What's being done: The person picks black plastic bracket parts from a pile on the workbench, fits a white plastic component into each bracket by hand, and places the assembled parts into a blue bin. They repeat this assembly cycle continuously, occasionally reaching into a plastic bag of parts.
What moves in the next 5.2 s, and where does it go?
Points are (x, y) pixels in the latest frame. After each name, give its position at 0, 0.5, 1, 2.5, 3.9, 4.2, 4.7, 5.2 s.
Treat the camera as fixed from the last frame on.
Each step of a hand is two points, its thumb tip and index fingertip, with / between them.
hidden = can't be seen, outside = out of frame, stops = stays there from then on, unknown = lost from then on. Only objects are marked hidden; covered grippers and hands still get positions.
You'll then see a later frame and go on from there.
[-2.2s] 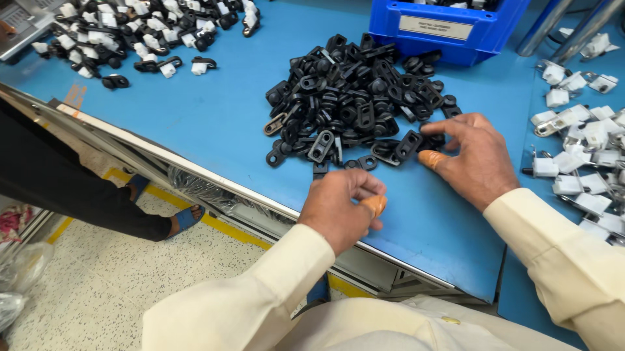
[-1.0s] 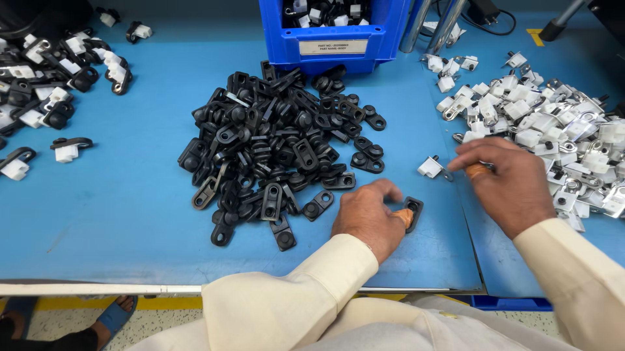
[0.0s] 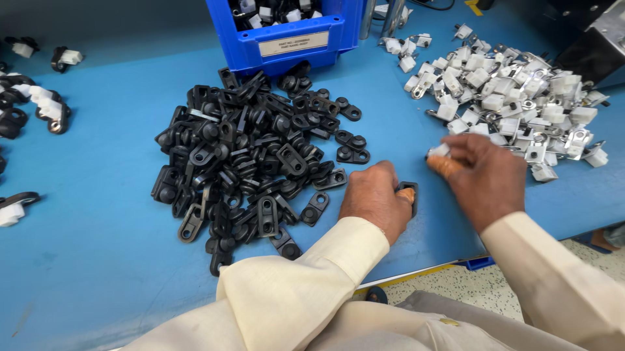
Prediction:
black plastic bracket: (408, 196) (410, 185) (413, 185) (404, 185) (403, 187) (404, 188) (397, 183) (393, 185)
white plastic component with metal plate: (438, 151) (442, 157) (425, 169) (403, 173) (399, 170) (399, 170) (400, 174) (398, 176)
left hand: (406, 196)/(394, 191) (405, 179)/(400, 190) (407, 184)/(389, 186) (395, 194)/(387, 193) (391, 199)/(395, 190) (394, 198)/(397, 186) (399, 198)/(399, 195) (401, 199)/(387, 174)
right hand: (431, 161)/(447, 140) (442, 167)/(447, 148) (427, 179)/(430, 159) (403, 185)/(401, 160) (404, 173)/(399, 171) (403, 173)/(400, 174) (424, 188)/(398, 167) (414, 189)/(400, 156)

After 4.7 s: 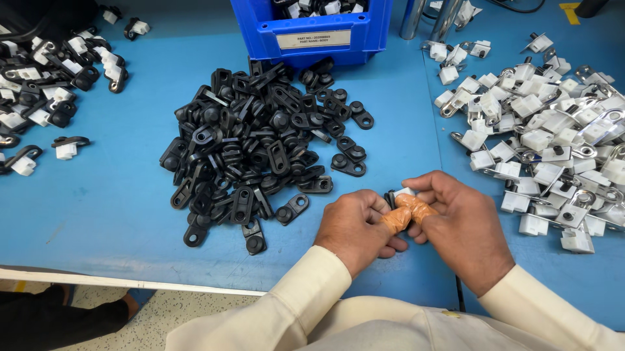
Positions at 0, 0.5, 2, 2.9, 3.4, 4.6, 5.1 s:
black plastic bracket: (396, 205) (390, 206) (388, 213) (382, 214) (378, 212) (377, 198) (379, 205)
white plastic component with metal plate: (403, 196) (399, 198) (394, 199) (391, 201) (386, 211) (380, 188) (380, 189)
left hand: (392, 222)/(394, 218) (393, 223)/(390, 192) (375, 209)/(368, 203) (368, 210)/(366, 218) (368, 206)/(371, 219) (370, 208)/(368, 208) (359, 208)/(367, 203)
right hand: (425, 218)/(404, 188) (412, 216)/(406, 177) (399, 215)/(403, 189) (395, 214)/(397, 186) (407, 225)/(383, 202) (407, 195)/(378, 175) (389, 196)/(380, 178)

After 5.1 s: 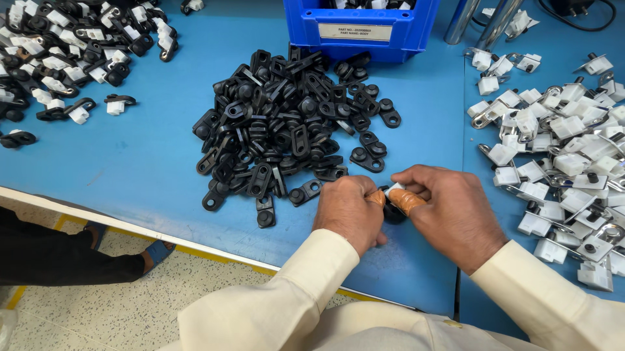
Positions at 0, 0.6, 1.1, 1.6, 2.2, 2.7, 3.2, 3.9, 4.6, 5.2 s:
black plastic bracket: (393, 206) (385, 198) (386, 201) (382, 196) (395, 195) (407, 190) (409, 190) (414, 184) (416, 183) (436, 195)
white plastic component with metal plate: (395, 190) (394, 190) (390, 192) (382, 188) (390, 191) (409, 182) (409, 184) (410, 178) (412, 177) (439, 195)
left hand: (371, 205)/(381, 202) (382, 214)/(374, 210) (385, 214)/(382, 212) (380, 209)/(374, 198) (394, 211)/(389, 179) (406, 205)/(409, 170) (411, 200)/(404, 173) (415, 193)/(408, 171) (415, 195)/(405, 172) (423, 202)/(432, 185)
right hand: (403, 198)/(398, 180) (397, 197)/(396, 195) (393, 190)/(397, 195) (400, 183)/(397, 199) (428, 204)/(408, 192) (433, 191)/(426, 198) (446, 179)/(425, 194) (441, 182)/(434, 198) (449, 184)/(433, 206) (458, 188)/(449, 190)

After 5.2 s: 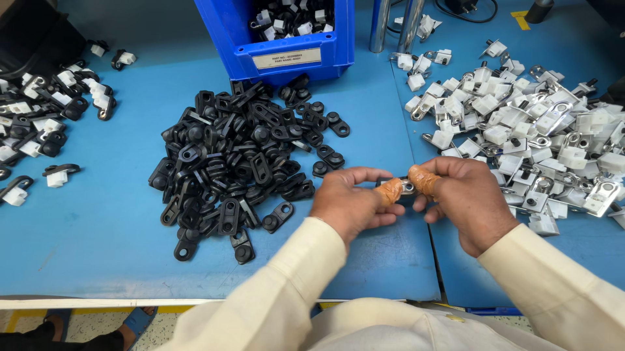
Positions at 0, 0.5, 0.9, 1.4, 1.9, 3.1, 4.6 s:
black plastic bracket: (397, 187) (406, 188) (404, 181) (405, 171) (406, 167) (416, 174) (358, 175)
white plastic component with metal plate: (400, 186) (406, 183) (409, 178) (406, 170) (407, 166) (414, 173) (355, 172)
left hand: (387, 196)/(392, 178) (393, 193)/(394, 182) (399, 196)/(394, 184) (394, 192)/(395, 182) (392, 185)/(392, 177) (412, 187)/(406, 171) (354, 181)/(346, 163)
right hand: (414, 176)/(407, 179) (415, 170)/(409, 182) (435, 167)/(418, 173) (427, 167)/(417, 172) (430, 179)/(417, 172) (441, 142)/(422, 152) (383, 158)/(372, 164)

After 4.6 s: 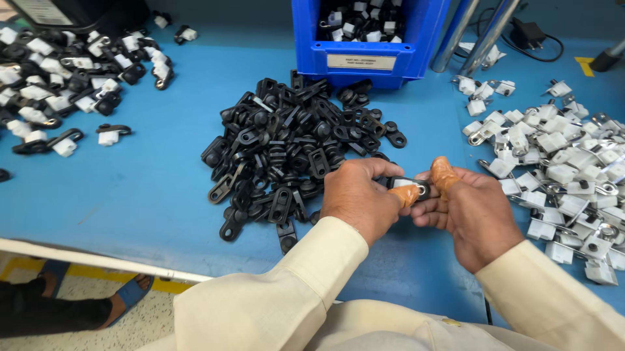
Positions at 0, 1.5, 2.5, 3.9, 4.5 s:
black plastic bracket: hidden (390, 167) (424, 210) (433, 208) (431, 206)
white plastic component with metal plate: (501, 167) (499, 168) (467, 182) (453, 200) (448, 194)
left hand: (408, 195)/(399, 175) (391, 165)/(397, 151) (428, 205)/(430, 195) (433, 212)/(417, 220) (419, 200)/(419, 213)
right hand: (436, 178)/(421, 182) (492, 178)/(488, 157) (456, 188)/(474, 174) (452, 213)/(455, 188) (449, 205)/(447, 183)

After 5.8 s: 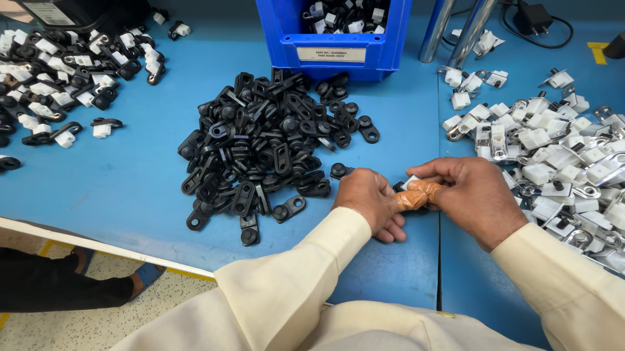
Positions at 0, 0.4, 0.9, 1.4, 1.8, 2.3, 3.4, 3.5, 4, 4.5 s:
black plastic bracket: (405, 195) (407, 199) (401, 199) (400, 195) (396, 195) (392, 190) (388, 195) (390, 193) (394, 191) (395, 189)
white plastic component with metal plate: (411, 183) (410, 183) (408, 181) (407, 188) (400, 184) (391, 179) (387, 186) (391, 184) stops
left hand: (399, 200)/(395, 205) (393, 192)/(398, 199) (385, 203)/(391, 198) (400, 202)/(399, 205) (397, 206)/(394, 206) (391, 199)/(391, 201) (390, 203)/(392, 214) (387, 205)/(393, 213) (399, 200)/(397, 210) (398, 199)/(395, 207)
right hand: (431, 192)/(412, 175) (425, 196)/(407, 174) (403, 183)/(406, 181) (406, 184)/(410, 188) (401, 185)/(409, 187) (409, 181)/(406, 196) (414, 188)/(401, 204) (409, 199)/(401, 203) (424, 194)/(409, 206) (425, 189)/(410, 206)

